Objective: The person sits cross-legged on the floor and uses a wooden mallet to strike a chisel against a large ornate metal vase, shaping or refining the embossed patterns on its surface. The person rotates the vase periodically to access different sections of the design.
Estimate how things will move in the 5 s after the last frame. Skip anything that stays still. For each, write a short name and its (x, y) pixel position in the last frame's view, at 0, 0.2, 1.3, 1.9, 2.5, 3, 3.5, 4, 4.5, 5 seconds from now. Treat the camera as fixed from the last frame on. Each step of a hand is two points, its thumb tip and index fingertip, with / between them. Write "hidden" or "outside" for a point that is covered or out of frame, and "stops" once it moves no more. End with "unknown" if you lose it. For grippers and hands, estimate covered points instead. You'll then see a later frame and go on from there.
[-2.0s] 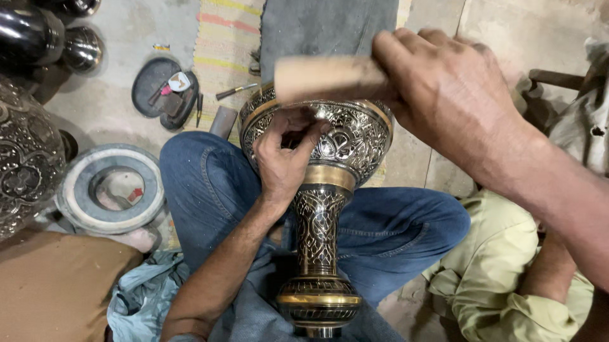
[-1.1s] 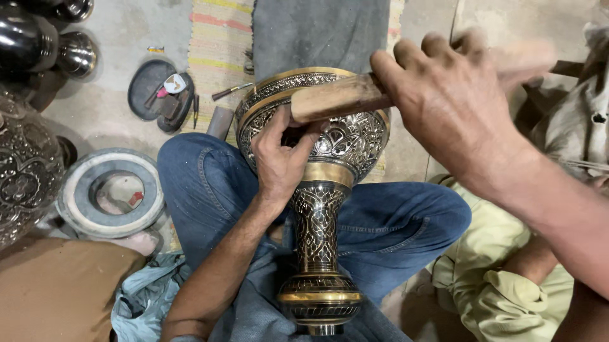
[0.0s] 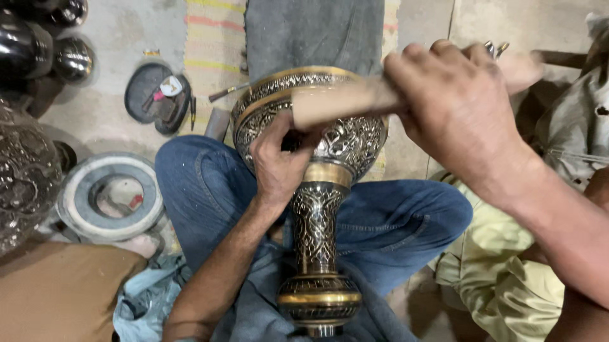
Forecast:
wooden stick mallet: (414, 90) (417, 95) (415, 100) (409, 113) (418, 108) (427, 115) (408, 110) (416, 83) (428, 27) (416, 16)
small dark metal chisel: (299, 136) (299, 138) (308, 127) (312, 122) (316, 133) (309, 139) (323, 130) (300, 108) (325, 63) (323, 66)
left hand: (318, 131)/(306, 114) (320, 132)/(306, 116) (326, 136)/(315, 116) (322, 135)/(317, 115) (324, 138)/(321, 121) (323, 140)/(320, 121) (324, 141)/(320, 124) (313, 118)/(310, 98) (337, 78)/(326, 69) (334, 82)/(322, 74)
right hand: (398, 93)/(406, 72) (402, 95)/(406, 77) (399, 111)/(411, 88) (404, 124)/(414, 98) (403, 113)/(417, 96) (411, 117)/(419, 99) (400, 120)/(409, 103) (408, 103)/(425, 75) (411, 33)/(416, 14) (411, 36)/(411, 12)

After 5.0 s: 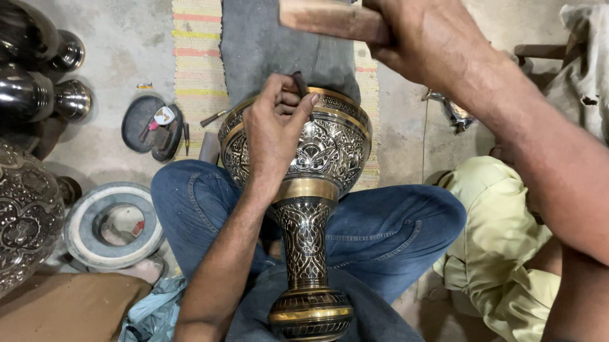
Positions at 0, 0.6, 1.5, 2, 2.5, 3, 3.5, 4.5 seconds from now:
wooden stick mallet: (381, 26) (380, 29) (418, 49) (401, 55) (410, 62) (410, 61) (396, 58) (403, 65)
small dark metal chisel: (300, 85) (303, 87) (307, 94) (306, 94) (306, 96) (309, 99) (313, 95) (329, 94)
left hand: (312, 98)/(300, 92) (314, 98)/(302, 95) (314, 103)/(303, 94) (316, 103)/(305, 96) (318, 107)/(305, 101) (317, 109)/(306, 98) (322, 108)/(310, 102) (334, 110)/(324, 98)
right hand: (379, 46)/(374, 23) (379, 46)/(372, 24) (392, 47)/(392, 33) (392, 63)/(393, 37) (394, 76)/(399, 48) (396, 71)/(396, 44) (392, 80)/(399, 50) (397, 94)/(405, 65)

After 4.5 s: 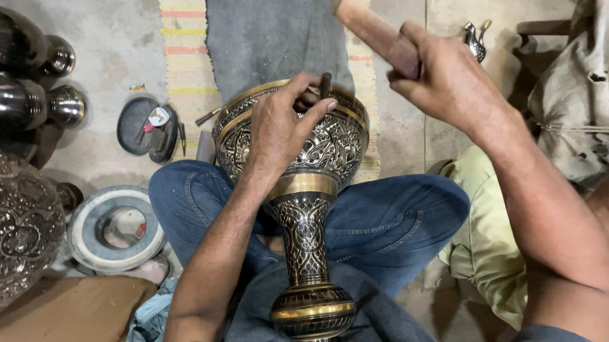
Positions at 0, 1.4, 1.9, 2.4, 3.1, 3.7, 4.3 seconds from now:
wooden stick mallet: (400, 53) (416, 55) (423, 70) (421, 74) (427, 79) (421, 85) (420, 88)
small dark metal chisel: (325, 87) (312, 99) (304, 113) (303, 114) (306, 113) (309, 109) (320, 106)
left hand: (331, 103)/(320, 91) (318, 117)/(307, 100) (316, 122)/(298, 98) (319, 118)/(302, 98) (324, 118)/(309, 104) (327, 119)/(312, 98) (336, 118)/(322, 101)
right hand: (394, 84)/(401, 53) (408, 66)/(414, 43) (398, 75)/(404, 52) (402, 75)/(409, 58) (404, 85)/(411, 61) (402, 95)/(411, 67) (406, 102)/(418, 75)

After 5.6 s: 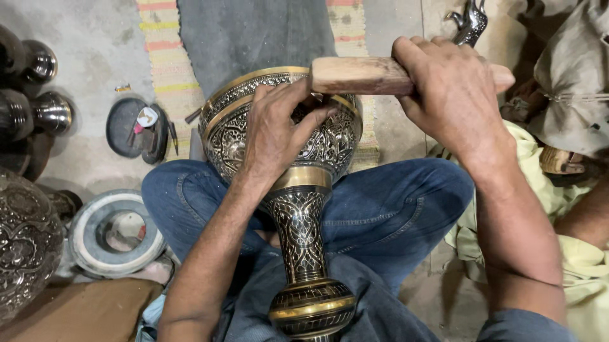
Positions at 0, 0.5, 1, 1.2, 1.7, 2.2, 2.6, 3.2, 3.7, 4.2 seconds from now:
ornate engraved metal vase: (299, 177) (299, 174) (300, 174) (299, 174) (301, 174) (298, 171) (296, 181) (288, 190) stops
wooden stick mallet: (409, 77) (401, 64) (406, 68) (406, 82) (402, 75) (397, 88) (385, 117) (378, 123) (409, 128) (413, 129)
small dark metal chisel: (323, 99) (335, 99) (332, 94) (326, 99) (333, 96) (333, 99) (253, 61) (318, 115) (326, 121) (331, 129)
left hand: (334, 112)/(321, 85) (337, 120)/(327, 96) (335, 114)/(325, 92) (333, 114)/(328, 92) (336, 115)/(326, 94) (337, 119)/(329, 96) (261, 72)/(261, 51) (315, 136)/(324, 107) (321, 143)/(336, 118) (325, 150)/(342, 125)
right hand: (404, 91)/(414, 63) (396, 96)/(407, 69) (401, 80)/(415, 60) (401, 89)/(411, 68) (399, 95)/(408, 71) (393, 99)/(407, 80) (368, 127)/(385, 107) (360, 129)/(374, 109) (383, 121)/(400, 116) (385, 131)/(406, 114)

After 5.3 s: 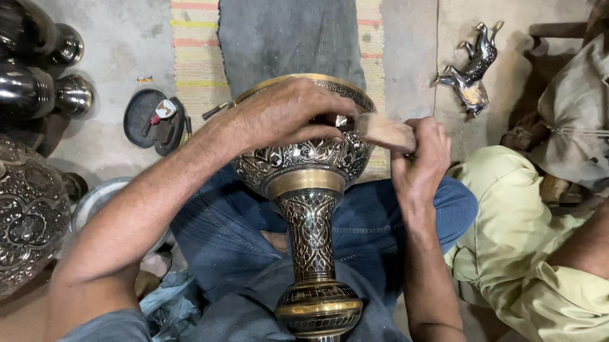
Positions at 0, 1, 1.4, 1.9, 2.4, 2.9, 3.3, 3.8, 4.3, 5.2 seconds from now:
wooden stick mallet: (400, 136) (397, 129) (394, 120) (404, 106) (387, 111) (413, 69) (423, 65) (382, 86) (416, 88) (381, 92)
small dark metal chisel: (348, 124) (333, 115) (328, 116) (332, 115) (316, 116) (295, 131) (292, 146) (292, 140) (289, 145) (299, 129)
left hand: (338, 141)/(356, 119) (327, 132)/(336, 106) (327, 136)/(334, 112) (328, 134)/(332, 104) (318, 133)/(312, 106) (311, 133)/(297, 123) (310, 135)/(295, 123) (310, 134)/(292, 123) (309, 134)/(295, 123) (313, 133)/(299, 121)
right hand: (395, 139)/(408, 127) (394, 133)/(412, 120) (396, 132)/(406, 115) (393, 128)/(405, 111) (394, 124)/(401, 108) (392, 63)/(396, 57) (380, 68)/(381, 59) (378, 79)/(374, 66) (390, 83)/(380, 70) (384, 90)/(386, 73)

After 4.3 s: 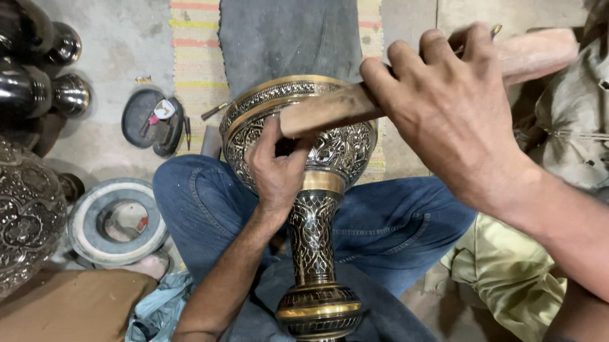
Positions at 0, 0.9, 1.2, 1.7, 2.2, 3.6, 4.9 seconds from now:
wooden stick mallet: (428, 85) (390, 89) (427, 90) (400, 91) (420, 97) (389, 135) (424, 97)
small dark metal chisel: (289, 143) (299, 126) (293, 136) (306, 126) (312, 124) (225, 90) (359, 73)
left hand: (309, 131)/(296, 120) (314, 130)/(300, 117) (318, 130)/(302, 115) (321, 132)/(308, 114) (326, 132)/(316, 114) (228, 89)/(217, 81) (348, 92)/(357, 71)
right hand: (400, 80)/(390, 65) (394, 87)/(396, 69) (405, 84)/(404, 73) (402, 96)/(404, 78) (405, 104)/(412, 77) (379, 118)/(374, 127) (412, 105)/(428, 92)

